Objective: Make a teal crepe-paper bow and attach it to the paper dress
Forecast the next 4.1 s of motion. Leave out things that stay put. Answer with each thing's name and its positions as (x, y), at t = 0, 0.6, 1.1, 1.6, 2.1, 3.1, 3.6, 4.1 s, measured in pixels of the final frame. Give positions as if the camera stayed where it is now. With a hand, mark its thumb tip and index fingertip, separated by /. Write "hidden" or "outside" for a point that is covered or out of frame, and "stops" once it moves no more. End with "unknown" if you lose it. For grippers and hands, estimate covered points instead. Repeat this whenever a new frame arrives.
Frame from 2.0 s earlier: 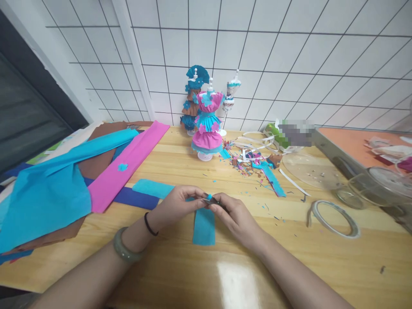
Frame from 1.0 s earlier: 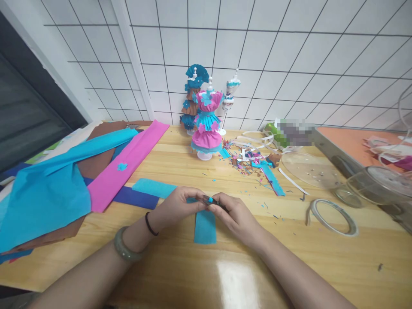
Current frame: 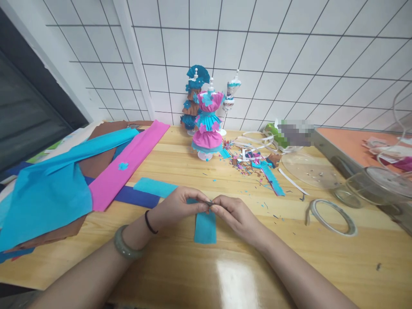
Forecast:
yellow and black thread snips: (210, 203) (228, 183) (237, 186) stops
small pleated teal crepe-paper bow: (207, 202) (205, 195) (206, 198) (208, 196) (207, 188) (205, 197) (207, 195) (198, 184)
long teal crepe-paper strip: (200, 215) (200, 215) (200, 215) (200, 215) (200, 215) (200, 215) (200, 215) (196, 200)
left hand: (210, 207)/(211, 207) (207, 196)/(208, 184) (207, 201)/(211, 180) (203, 197)/(211, 180) (200, 190)/(203, 169) (204, 198)/(209, 196) (205, 197)/(209, 195) (196, 184)/(196, 185)
right hand: (212, 207)/(210, 214) (230, 189)/(229, 181) (215, 199)/(209, 190) (213, 199)/(211, 192) (219, 194)/(217, 194) (213, 200)/(208, 194) (215, 198)/(210, 194) (207, 207)/(203, 197)

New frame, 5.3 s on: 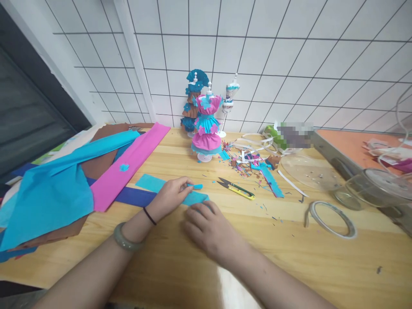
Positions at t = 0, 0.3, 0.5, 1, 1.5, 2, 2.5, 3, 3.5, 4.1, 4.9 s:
small pleated teal crepe-paper bow: (195, 186) (195, 187) (194, 186) (198, 185) (204, 197) (206, 197) (206, 193) (207, 194) (205, 195) (206, 197) (209, 188)
left hand: (193, 187)/(194, 188) (192, 188)/(193, 189) (192, 186)/(193, 188) (195, 186)/(196, 186) (202, 198)/(205, 198) (204, 196)/(206, 200) (203, 192)/(203, 185) (204, 192)/(204, 185) (204, 191)/(205, 188) (205, 195)/(206, 191) (203, 191)/(202, 178)
right hand: (191, 230)/(185, 226) (227, 192)/(218, 184) (220, 194)/(217, 189) (205, 210)/(200, 211) (208, 203)/(205, 199) (211, 201)/(206, 199) (213, 198)/(208, 196) (215, 197)/(209, 195) (214, 197)/(209, 195) (213, 198)/(208, 196) (218, 194)/(213, 193)

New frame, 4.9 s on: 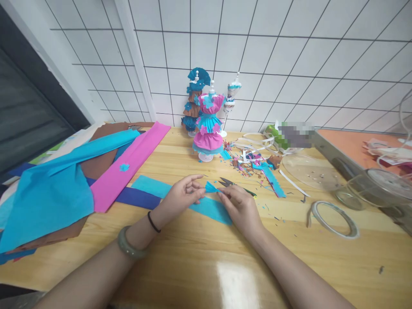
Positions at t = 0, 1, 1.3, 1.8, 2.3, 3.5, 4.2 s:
small pleated teal crepe-paper bow: (212, 188) (204, 195) (203, 200) (209, 190) (206, 199) (200, 194) (201, 191)
left hand: (205, 191)/(204, 178) (205, 193)/(204, 179) (205, 196)/(204, 179) (207, 192)/(205, 179) (207, 202)/(213, 195) (199, 194)/(201, 198) (202, 193)/(203, 195)
right hand: (220, 194)/(216, 193) (212, 204)/(206, 201) (208, 211)/(203, 207) (218, 197)/(213, 197) (213, 202)/(207, 200) (259, 195)/(250, 187) (330, 232)/(323, 237)

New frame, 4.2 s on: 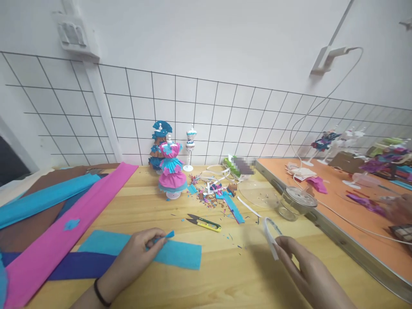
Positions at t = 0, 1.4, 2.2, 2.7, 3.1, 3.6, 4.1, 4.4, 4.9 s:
small pleated teal crepe-paper bow: (167, 236) (147, 228) (167, 232) (169, 233) (160, 223) (175, 239) (176, 243) (172, 237) (166, 234)
roll of white double-sided tape: (274, 238) (190, 237) (194, 236) (194, 232) (199, 235) (193, 238) stops
short piece of white tape: hidden hidden hidden hidden hidden hidden (181, 252) (178, 250) (174, 246)
left hand: (167, 238)/(169, 241) (148, 229)/(150, 226) (166, 239)/(171, 246) (170, 240)/(170, 252) (163, 228)/(163, 238) (175, 250)/(177, 260) (177, 254)/(180, 261) (174, 248)/(175, 255) (168, 242)/(168, 251)
right hand: (274, 249)/(273, 256) (192, 236)/(190, 244) (192, 244)/(192, 243) (195, 240)/(195, 242) (202, 251)/(213, 262) (183, 258)/(185, 262) (187, 258)/(185, 266) (188, 254)/(186, 261) (187, 254)/(183, 258)

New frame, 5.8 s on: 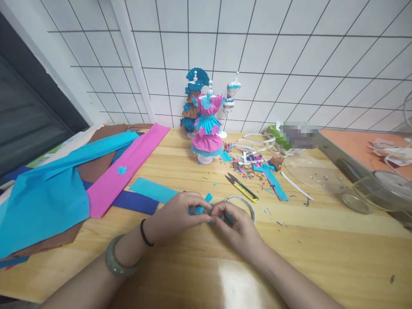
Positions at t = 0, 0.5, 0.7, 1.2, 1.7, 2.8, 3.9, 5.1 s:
left hand: (212, 218)/(213, 214) (211, 219)/(210, 221) (210, 219)/(210, 221) (210, 213)/(209, 217) (208, 201)/(210, 208) (208, 206)/(206, 211) (210, 213)/(213, 216) (207, 207)/(211, 205)

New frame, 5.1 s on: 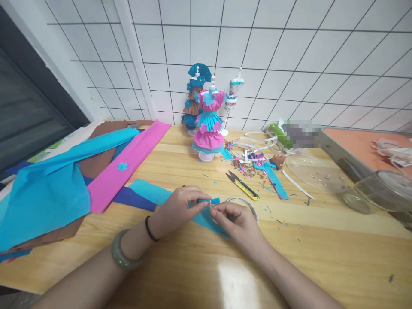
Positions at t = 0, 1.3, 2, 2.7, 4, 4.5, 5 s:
short piece of white tape: (210, 206) (215, 214) (215, 213) (213, 215) (214, 214) stops
right hand: (211, 211)/(210, 219) (213, 209)/(215, 220) (214, 207)/(211, 213) (215, 206)/(215, 210) (215, 206)/(217, 210) (216, 205)/(215, 215) (217, 204)/(219, 213)

